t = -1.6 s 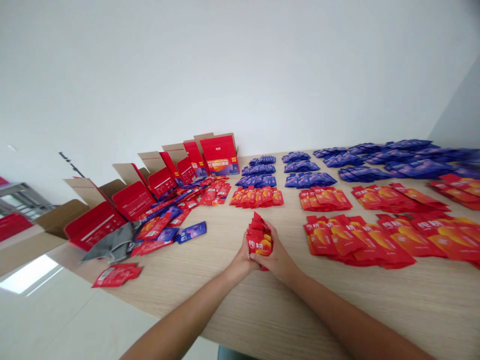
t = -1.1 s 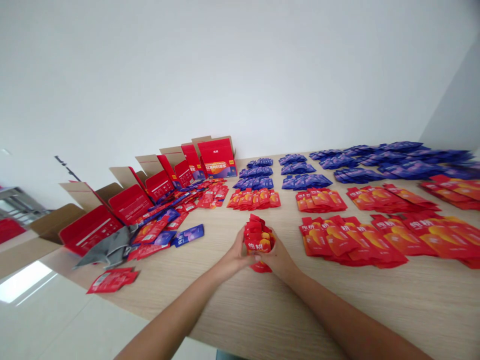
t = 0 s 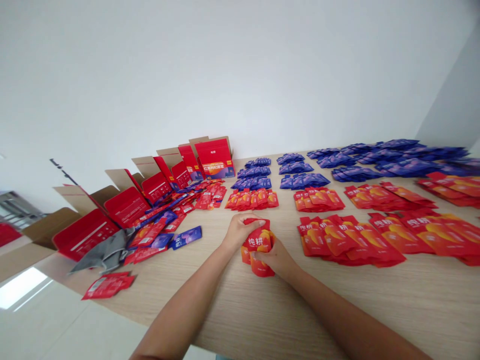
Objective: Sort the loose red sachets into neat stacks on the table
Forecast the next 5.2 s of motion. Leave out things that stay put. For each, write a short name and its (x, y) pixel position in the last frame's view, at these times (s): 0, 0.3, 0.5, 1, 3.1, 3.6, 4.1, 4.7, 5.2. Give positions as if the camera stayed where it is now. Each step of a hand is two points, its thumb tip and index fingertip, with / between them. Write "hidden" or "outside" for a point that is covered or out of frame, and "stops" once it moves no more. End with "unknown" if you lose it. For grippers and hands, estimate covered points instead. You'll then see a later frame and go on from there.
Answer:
bunch of red sachets: (257, 247) (256, 241) (261, 234) (262, 235) (249, 229) stops
single red sachet: hidden hidden hidden hidden hidden (192, 201) (222, 228) (232, 225) (234, 227)
left hand: (266, 220)/(263, 223) (260, 211)/(256, 214) (264, 209)/(261, 213) (248, 226)/(249, 225) (211, 205)/(203, 199) (193, 204)/(196, 203) (221, 212)/(225, 217) (229, 216)/(232, 211) (232, 221)/(235, 215)
right hand: (251, 251)/(253, 234) (256, 239)/(263, 220) (262, 235)/(271, 213) unknown

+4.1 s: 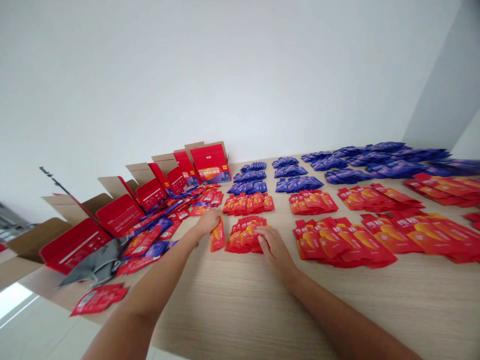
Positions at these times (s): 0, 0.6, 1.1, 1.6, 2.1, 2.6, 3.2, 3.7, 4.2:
single red sachet: (217, 235) (228, 231) (230, 233) (228, 233) stops
small pile of red sachets: (100, 299) (100, 299) (100, 299) (100, 299) (100, 299) (100, 299) (145, 258) (153, 257) (153, 257)
blue sachet: hidden hidden hidden hidden (155, 251) (155, 251) (178, 234) (194, 222) (201, 205)
left hand: (216, 218)/(221, 223) (225, 222)/(228, 217) (228, 227)/(231, 221) (242, 251)/(238, 225) (244, 255)/(239, 227) (145, 251)/(135, 244) (173, 250)/(160, 250) (196, 223)/(191, 220) (208, 216)/(208, 215)
right hand: (261, 237)/(253, 233) (265, 233)/(261, 224) (264, 234)/(261, 225) (255, 255)/(252, 229) (255, 253)/(253, 229) (256, 246)/(255, 229) (257, 246)/(255, 230) stops

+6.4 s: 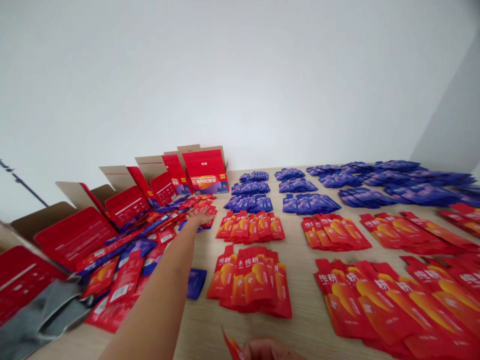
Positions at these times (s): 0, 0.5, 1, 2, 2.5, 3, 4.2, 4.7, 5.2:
handful of red sachets: hidden (179, 240) (189, 261) outside outside outside outside outside outside

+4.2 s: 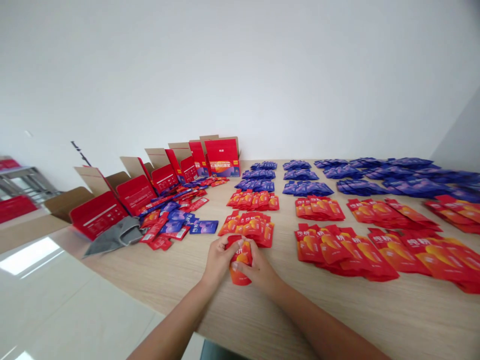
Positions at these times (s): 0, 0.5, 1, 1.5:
red and orange sachet: hidden hidden (190, 197) (198, 186)
left hand: (243, 240)/(244, 240) (236, 221)/(239, 231) (197, 210)/(199, 205) (188, 192)/(192, 194)
right hand: (234, 265)/(237, 240) (233, 262)/(237, 244) stops

